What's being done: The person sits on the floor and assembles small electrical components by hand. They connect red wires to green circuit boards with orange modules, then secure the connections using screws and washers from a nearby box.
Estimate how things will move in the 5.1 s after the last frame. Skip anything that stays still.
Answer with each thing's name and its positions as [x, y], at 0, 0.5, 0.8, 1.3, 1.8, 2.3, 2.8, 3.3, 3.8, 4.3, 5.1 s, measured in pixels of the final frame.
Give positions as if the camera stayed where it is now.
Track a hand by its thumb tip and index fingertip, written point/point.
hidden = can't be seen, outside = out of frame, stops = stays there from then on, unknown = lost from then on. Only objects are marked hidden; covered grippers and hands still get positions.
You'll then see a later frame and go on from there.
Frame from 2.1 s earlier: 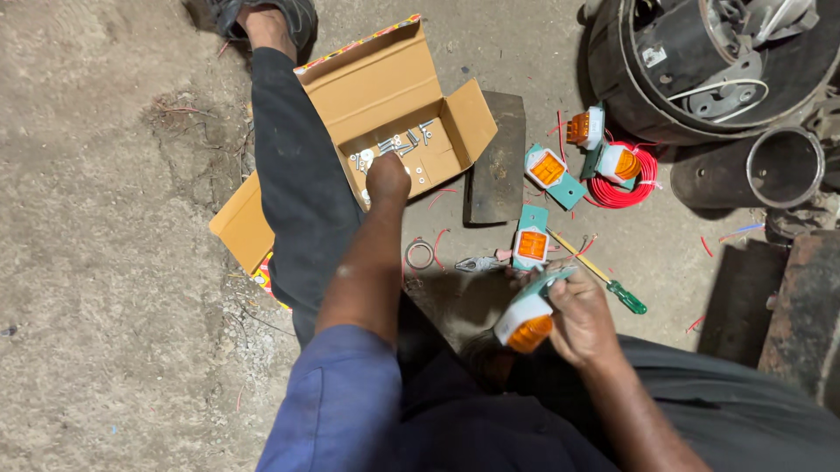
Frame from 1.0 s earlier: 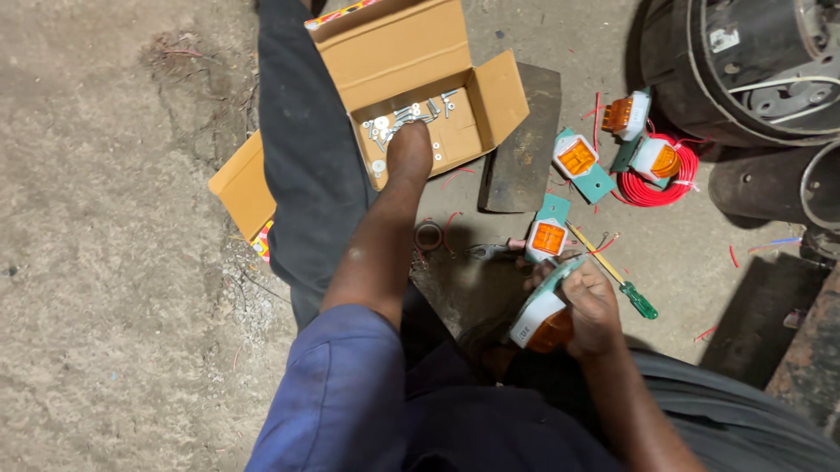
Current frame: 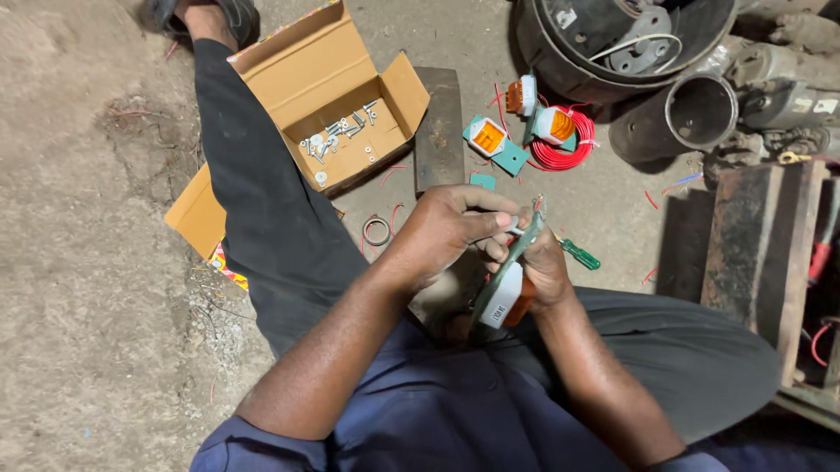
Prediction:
orange lamp module on green board: [507, 285] [501, 311] [493, 306] [520, 281] [526, 254] [533, 225] [504, 248] [532, 255] [527, 248] [523, 300] [564, 297]
small metal nut: [513, 227] [510, 255] hidden hidden hidden hidden [497, 201] [518, 190] [513, 215] [507, 241] [550, 232]
left hand: [507, 218]/[517, 218] [501, 248]/[509, 256] [502, 257]/[500, 249] [522, 215]/[526, 215] [518, 161]/[514, 167] [517, 161]/[525, 161] [493, 186]/[494, 207] [508, 185]/[512, 194] [501, 208]/[502, 206] [494, 247]/[498, 234] [534, 240]/[533, 207]
right hand: [538, 239]/[518, 228] [530, 270]/[514, 248] [522, 269]/[503, 245] [538, 225]/[511, 222] [477, 170]/[457, 176] [532, 159]/[510, 167] [523, 197]/[502, 186] [529, 187]/[523, 200] [536, 201]/[524, 196] [533, 250]/[519, 231] [569, 241]/[555, 223]

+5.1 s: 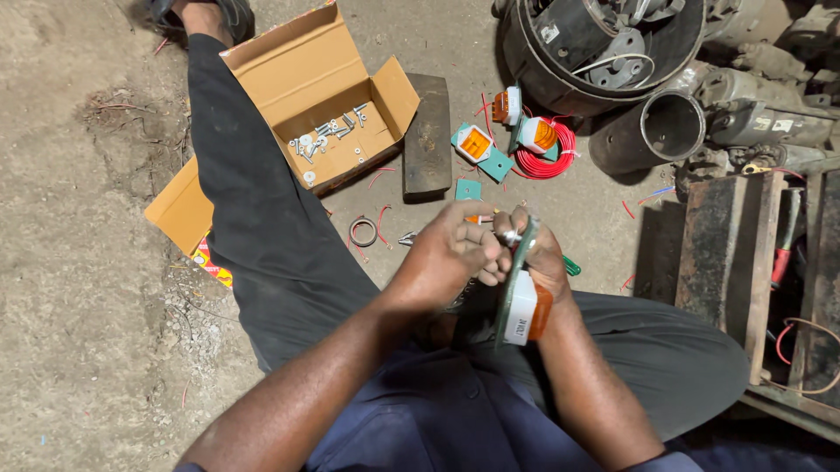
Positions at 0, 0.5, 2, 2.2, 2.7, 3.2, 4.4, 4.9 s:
orange lamp module on green board: [522, 296] [498, 271] [434, 226] [434, 230] [437, 235] [433, 244] [434, 222] [507, 216]
small metal nut: [511, 237] hidden [423, 178] [424, 183] [427, 188] [432, 198] hidden hidden
left hand: [496, 244]/[497, 216] [495, 242]/[485, 215] [431, 210]/[424, 199] [440, 218]/[426, 195] [439, 226]/[425, 198] [435, 228]/[432, 218] [434, 243]/[422, 230] [439, 245]/[428, 218]
right hand: [527, 246]/[516, 230] [524, 229]/[518, 214] [443, 247]/[441, 229] [443, 248]/[445, 243] [453, 232]/[452, 235] [487, 210]/[493, 192] [426, 231]/[441, 224] [523, 188]/[529, 182]

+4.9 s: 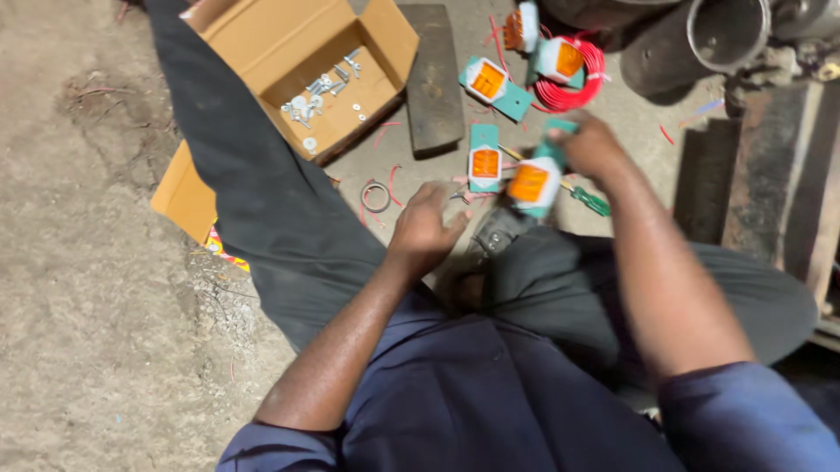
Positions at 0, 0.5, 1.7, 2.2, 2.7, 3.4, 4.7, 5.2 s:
orange lamp module on green board: [538, 177] [565, 210] [569, 190] stops
orange lamp module on green board: [486, 159] [486, 159] [486, 159] [486, 159] [486, 159] [486, 159] [486, 159] [486, 134]
short red wire piece: [534, 167] [534, 167] [556, 152] [555, 151] [546, 148] hidden [538, 145] hidden
left hand: [467, 218]/[452, 189] [323, 104]/[321, 97] [345, 122]/[342, 120] [347, 94]/[349, 89] [353, 78]/[353, 75] [405, 118]/[406, 114] [416, 162]/[414, 166] [418, 163]/[417, 149]
right hand: [551, 137]/[557, 128] [555, 189]/[554, 177] [572, 155]/[577, 153] [569, 156]/[574, 154] [563, 144]/[570, 141] [479, 135]/[467, 135] [469, 164]/[478, 143] [464, 160]/[504, 142]

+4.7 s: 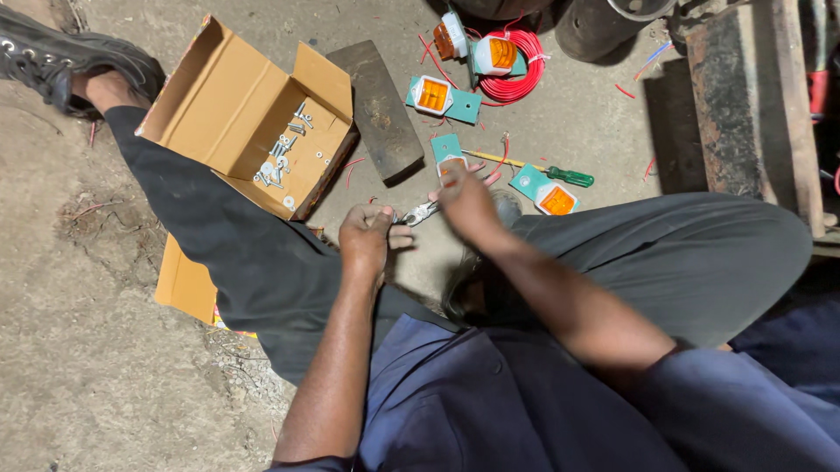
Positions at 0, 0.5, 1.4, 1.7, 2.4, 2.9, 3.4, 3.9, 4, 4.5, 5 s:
orange lamp module on green board: [449, 157] [449, 158] [412, 223] [397, 229] [377, 259] [386, 259] [389, 260] [388, 260] [389, 259] [399, 241] [414, 228]
short red wire piece: [501, 159] hidden hidden hidden [414, 176] [431, 217] [426, 241] [427, 245] [427, 245] hidden hidden
small silver bolt: hidden [389, 201] hidden hidden [364, 207] [384, 207] [393, 210] [394, 212] [395, 212] hidden hidden
left hand: [390, 209]/[390, 212] [393, 209]/[389, 195] [400, 202]/[386, 202] [378, 198]/[383, 197] [343, 212]/[362, 199] [364, 215]/[378, 203] [370, 219]/[381, 208] [373, 220]/[386, 210] [374, 222]/[386, 212] [400, 208]/[390, 204] [394, 191]/[396, 192]
right hand: [443, 193]/[447, 170] [439, 188]/[473, 159] [414, 248]/[425, 195] [397, 258]/[412, 196] [442, 167]/[424, 173] [433, 179]/[426, 167] [407, 210]/[404, 203] [405, 214]/[402, 215] [406, 213]/[405, 211] [414, 219]/[397, 211] [425, 202]/[422, 198]

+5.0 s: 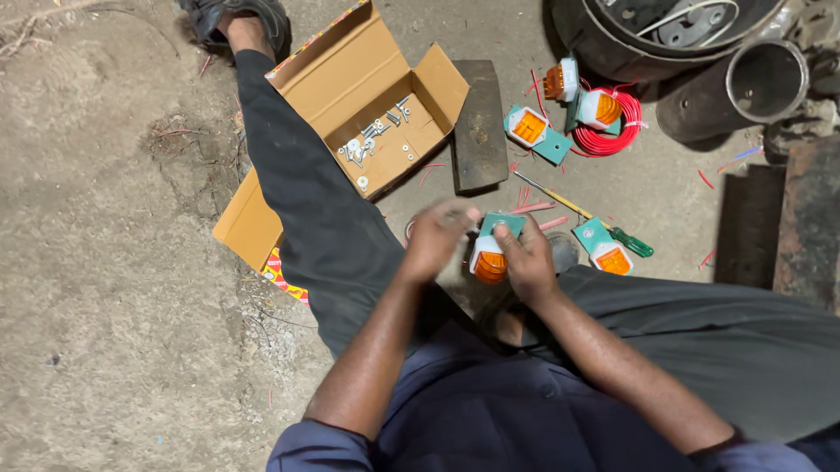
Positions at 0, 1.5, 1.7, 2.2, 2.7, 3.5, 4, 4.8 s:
orange lamp module on green board: [493, 250] [487, 252] [488, 252] [483, 246] [514, 237] [545, 235] [569, 227] [575, 240]
small silver bolt: hidden hidden hidden [478, 221] [509, 214] [542, 205] hidden hidden
flat metal washer: hidden hidden hidden [380, 131] [487, 191] [543, 212] hidden hidden
left hand: [471, 210]/[470, 210] [378, 148]/[369, 150] [379, 146]/[374, 148] [376, 125]/[385, 126] [477, 193]/[478, 189] [539, 208]/[531, 201] [523, 192]/[525, 196] [553, 196]/[564, 199]
right hand: [499, 228]/[494, 223] [485, 243]/[485, 237] [486, 242]/[486, 236] [480, 237]/[479, 232] [506, 238]/[509, 219] [548, 230]/[552, 196] [572, 203]/[572, 182] [581, 218]/[575, 209]

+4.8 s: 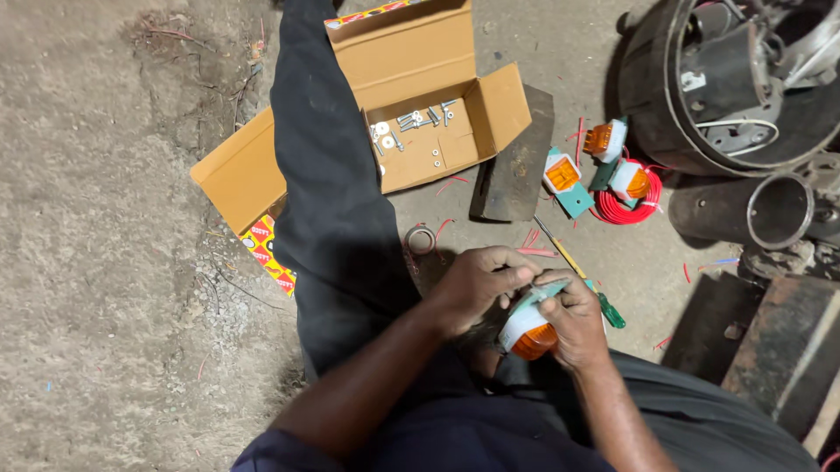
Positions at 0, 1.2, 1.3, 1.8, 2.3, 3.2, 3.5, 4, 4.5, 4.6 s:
orange lamp module on green board: [533, 324] [520, 325] [517, 328] [543, 327] [561, 318] [590, 317] [588, 318] [582, 317] [565, 306] [570, 308]
small silver bolt: hidden [516, 282] [512, 283] [540, 280] [554, 284] [589, 285] [590, 282] [579, 284] hidden hidden
left hand: [527, 275]/[536, 280] [508, 286]/[516, 279] [508, 285]/[517, 275] [532, 276]/[532, 275] [553, 286]/[551, 282] [581, 282]/[581, 279] [587, 274]/[593, 268] [575, 276]/[572, 272] stops
right hand: [547, 306]/[542, 290] [535, 294]/[524, 281] [529, 295]/[519, 280] [566, 300]/[540, 278] [572, 309]/[556, 281] [607, 306]/[587, 283] [612, 303]/[589, 280] [601, 312]/[579, 288] [576, 298]/[569, 278] [582, 297]/[571, 276]

